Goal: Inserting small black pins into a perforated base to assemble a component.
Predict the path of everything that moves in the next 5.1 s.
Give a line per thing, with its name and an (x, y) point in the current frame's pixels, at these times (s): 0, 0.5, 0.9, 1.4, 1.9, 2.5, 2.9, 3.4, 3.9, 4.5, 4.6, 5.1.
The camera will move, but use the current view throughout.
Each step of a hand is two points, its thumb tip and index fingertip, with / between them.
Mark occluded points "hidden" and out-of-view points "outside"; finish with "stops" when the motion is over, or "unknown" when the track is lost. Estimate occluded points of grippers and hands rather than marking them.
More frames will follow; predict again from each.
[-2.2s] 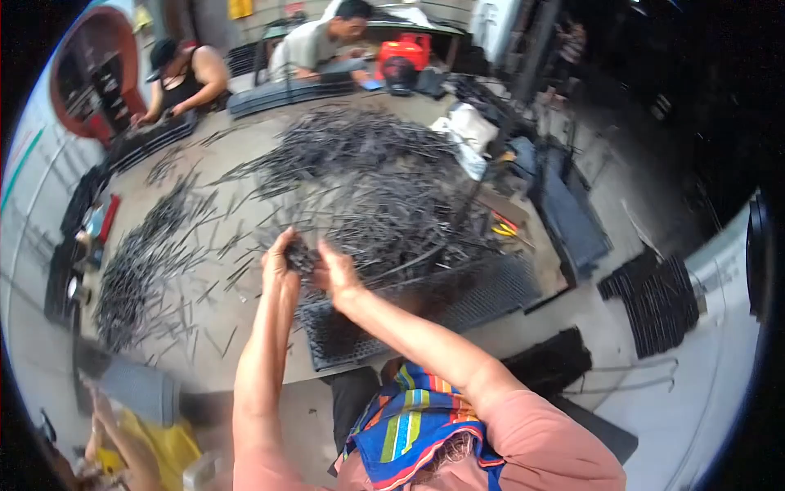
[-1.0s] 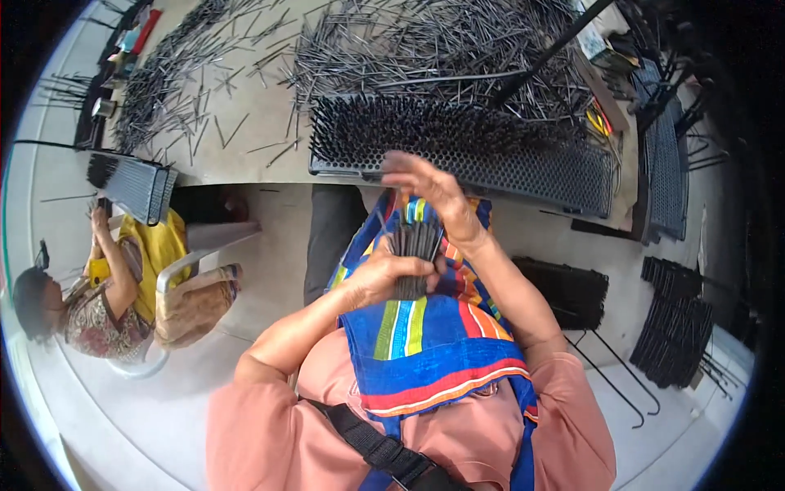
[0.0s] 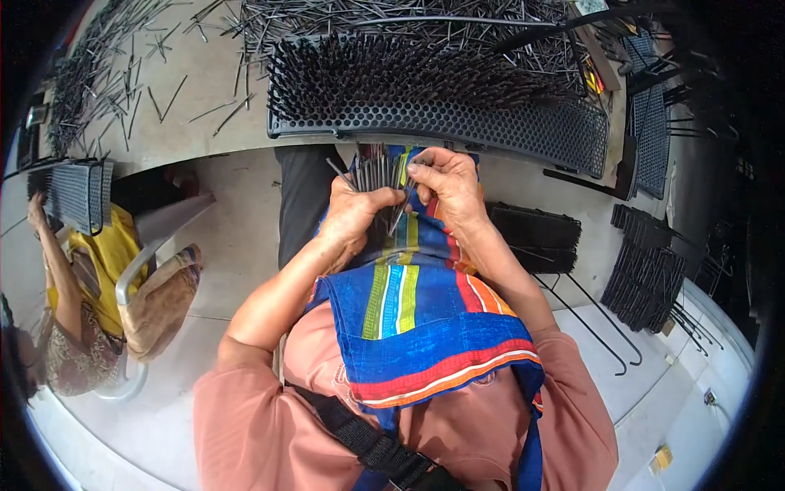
bundle of black pins: (378, 187) (364, 187) (373, 192) (380, 187) (386, 186) (383, 182) (384, 179) (379, 181) (388, 179) (386, 176) (384, 177) (348, 186)
thin black pin: (405, 203) (415, 196) (462, 113) (430, 101) (423, 103) (416, 99) (419, 101) hidden hidden hidden hidden hidden
thin black pin: hidden hidden hidden hidden hidden hidden hidden (439, 120) (443, 101) (436, 97) hidden hidden
left hand: (403, 195)/(404, 179) (389, 192)/(388, 183) (395, 194)/(395, 187) (403, 190)/(401, 180) (409, 189)/(407, 181) (405, 183)/(404, 173) (404, 179)/(403, 168) (400, 181)/(397, 176) (407, 181)/(407, 178) (405, 179)/(407, 173) (404, 180)/(406, 171) (371, 187)/(368, 178)
right hand: (407, 169)/(409, 167) (415, 173)/(415, 172) (453, 112)/(456, 107) (441, 101)/(444, 95) (443, 101)/(442, 96) (413, 99)/(415, 91) (415, 110)/(417, 101) (454, 108)/(456, 106) (453, 101)/(458, 94) (436, 106)/(440, 101) (424, 127)/(427, 123) (396, 116)/(400, 109)

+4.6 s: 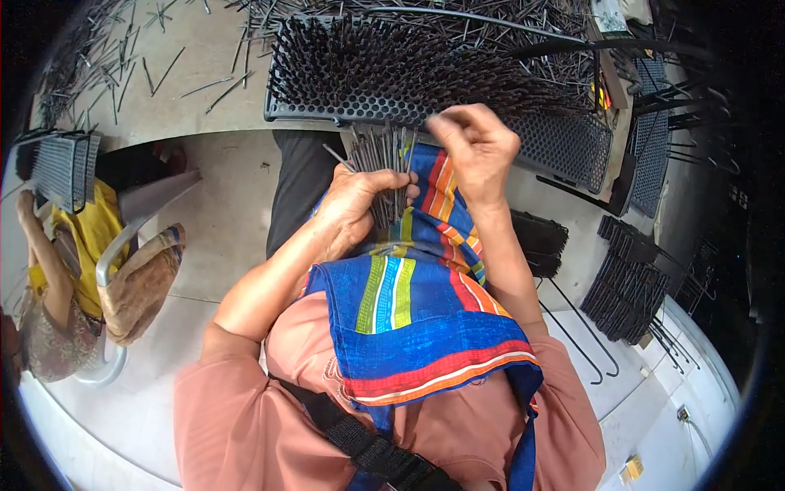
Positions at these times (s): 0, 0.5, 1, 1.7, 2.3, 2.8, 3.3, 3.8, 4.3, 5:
bundle of black pins: (384, 172) (345, 178) (343, 174) (348, 173) (347, 174) (352, 170) (352, 170) (354, 172) stops
thin black pin: hidden (428, 106) (375, 130) (363, 86) hidden hidden hidden hidden hidden hidden
thin black pin: hidden hidden hidden hidden (378, 175) (405, 87) (400, 99) hidden hidden hidden
thin black pin: hidden hidden hidden hidden hidden hidden hidden (423, 128) (408, 101) hidden
left hand: (405, 178)/(407, 168) (369, 181)/(367, 172) (367, 178)/(365, 162) (372, 174)/(370, 160) (373, 173)/(374, 155) (377, 172)/(374, 160) (377, 173)/(376, 159) (381, 174)/(379, 166) (385, 177)/(386, 169) (387, 174)/(386, 160)
right hand: (432, 125)/(436, 121) (406, 111)/(412, 104) (373, 130)/(377, 119) (371, 91)/(367, 81) (379, 134)/(381, 131) (400, 88)/(405, 84) (399, 106)/(403, 97) (427, 119)/(430, 115) (413, 104)/(417, 94) (415, 137)/(418, 133)

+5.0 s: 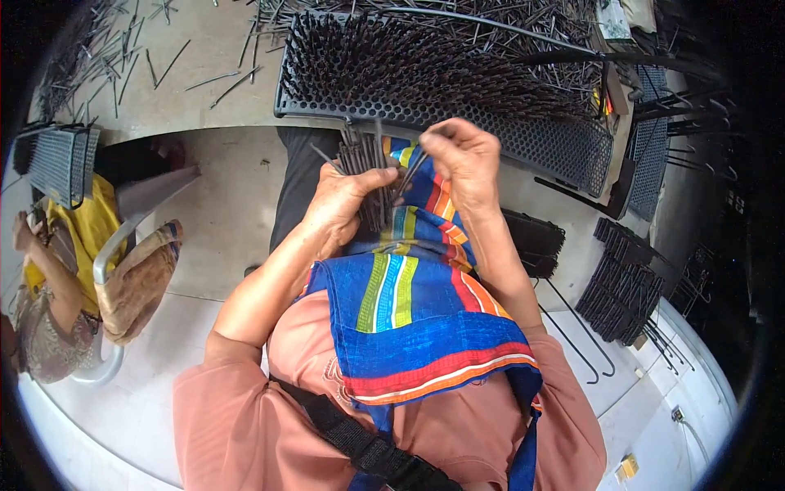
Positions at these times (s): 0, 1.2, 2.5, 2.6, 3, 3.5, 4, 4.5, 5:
bundle of black pins: (367, 174) (379, 195) (342, 188) (342, 191) (344, 198) (340, 174) (355, 173) stops
thin black pin: (412, 169) (448, 105) hidden hidden hidden hidden hidden hidden hidden
thin black pin: hidden hidden (391, 119) (383, 131) (375, 118) (365, 87) hidden hidden hidden
thin black pin: hidden hidden hidden hidden hidden hidden (393, 151) (419, 101) (407, 97)
left hand: (396, 175)/(394, 160) (396, 193)/(399, 189) (362, 190)/(365, 185) (364, 196)/(367, 190) (366, 206)/(371, 200) (362, 177)/(364, 169) (382, 179)/(386, 162) (375, 171)/(380, 163) (379, 170)/(383, 165)
right hand: (425, 138)/(427, 135) (442, 107)/(450, 96) (387, 118)/(393, 108) (380, 131)/(385, 121) (376, 123)/(379, 111) (377, 95)/(370, 81) (381, 146)/(382, 139) (422, 99)/(427, 94) (421, 93)/(427, 87)

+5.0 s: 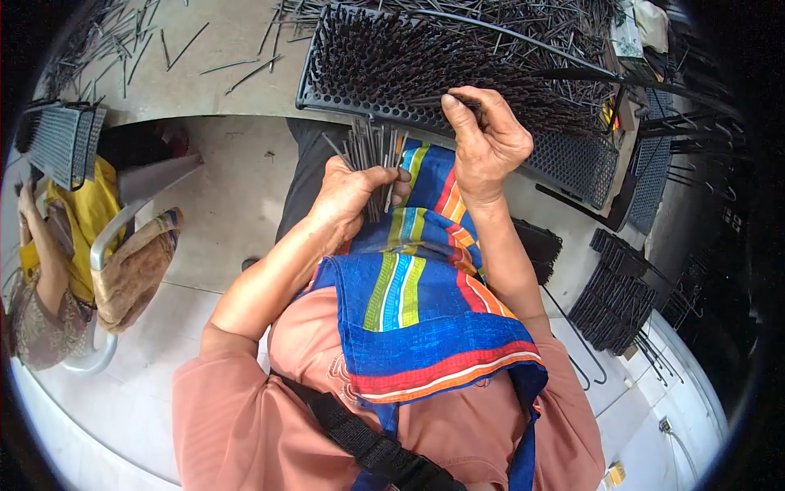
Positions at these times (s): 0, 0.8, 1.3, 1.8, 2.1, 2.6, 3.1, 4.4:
bundle of black pins: (374, 168) (379, 173) (381, 169) (389, 172) (396, 174) (393, 173) (391, 177) (343, 150)
thin black pin: hidden (415, 171) (467, 113) (440, 112) hidden hidden hidden hidden
thin black pin: hidden hidden hidden hidden (429, 164) (494, 120) (481, 119) hidden
left hand: (396, 170)/(399, 165) (406, 175)/(408, 162) (402, 168)/(406, 163) (411, 172)/(413, 164) (422, 177)/(424, 168) (412, 173)/(416, 169) (414, 176)/(416, 175) (347, 133)/(338, 125)
right hand: (446, 98)/(453, 93) (412, 148)/(414, 143) (454, 112)/(462, 106) (443, 117)/(444, 108) (427, 150)/(428, 150) (476, 114)/(484, 112) (469, 117)/(477, 112) (577, 175)/(568, 189)

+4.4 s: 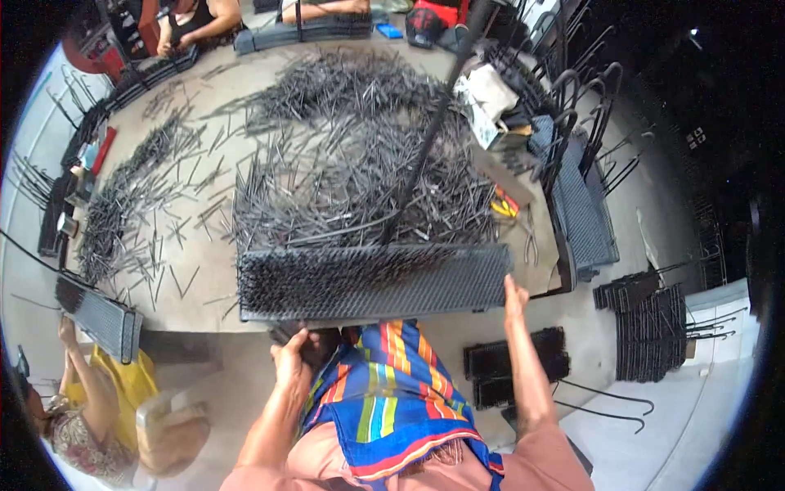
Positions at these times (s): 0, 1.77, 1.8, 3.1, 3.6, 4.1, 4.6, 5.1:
bundle of black pins: (307, 344) (347, 347) (344, 348) (330, 345) (313, 348) stops
perforated black rack with hook: (375, 284) (344, 284) stops
left hand: (305, 332)/(299, 328) (362, 346)/(367, 343) (360, 347)/(365, 343) (345, 342)/(346, 335) (323, 343)/(327, 338) (322, 338)/(324, 333) stops
right hand: (508, 276)/(508, 292) (373, 316)/(375, 313) (376, 310)/(378, 306) (348, 323)/(349, 318) (321, 289)/(322, 283) (314, 292)/(311, 284) (316, 289)/(307, 277) (318, 325)/(319, 320)

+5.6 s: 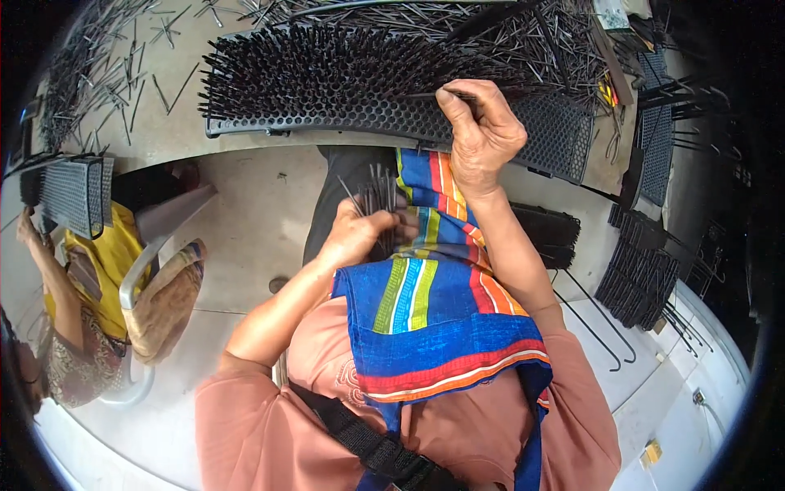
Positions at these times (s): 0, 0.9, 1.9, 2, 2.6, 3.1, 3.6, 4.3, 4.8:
bundle of black pins: (380, 209) (377, 169) (384, 173) (386, 172) (387, 175) (392, 179) (392, 173) (373, 207) (361, 180)
thin black pin: hidden hidden hidden hidden (489, 115) (465, 108) (446, 98) hidden hidden
thin black pin: hidden hidden hidden hidden hidden hidden hidden (439, 107) (384, 123)
left hand: (395, 211)/(404, 202) (396, 167)/(399, 159) (405, 171)/(409, 161) (406, 171)/(409, 160) (402, 171)/(411, 163) (409, 175)/(415, 167) (410, 168)/(415, 161) (389, 202)/(395, 193) (378, 180)/(380, 170)
right hand: (440, 90)/(449, 84) (423, 94)/(428, 86) (437, 103)/(445, 95) (439, 104)/(446, 97) (479, 108)/(487, 102) (461, 106)/(468, 100) (455, 111)/(454, 95) (426, 110)/(427, 103) (394, 154)/(391, 138)

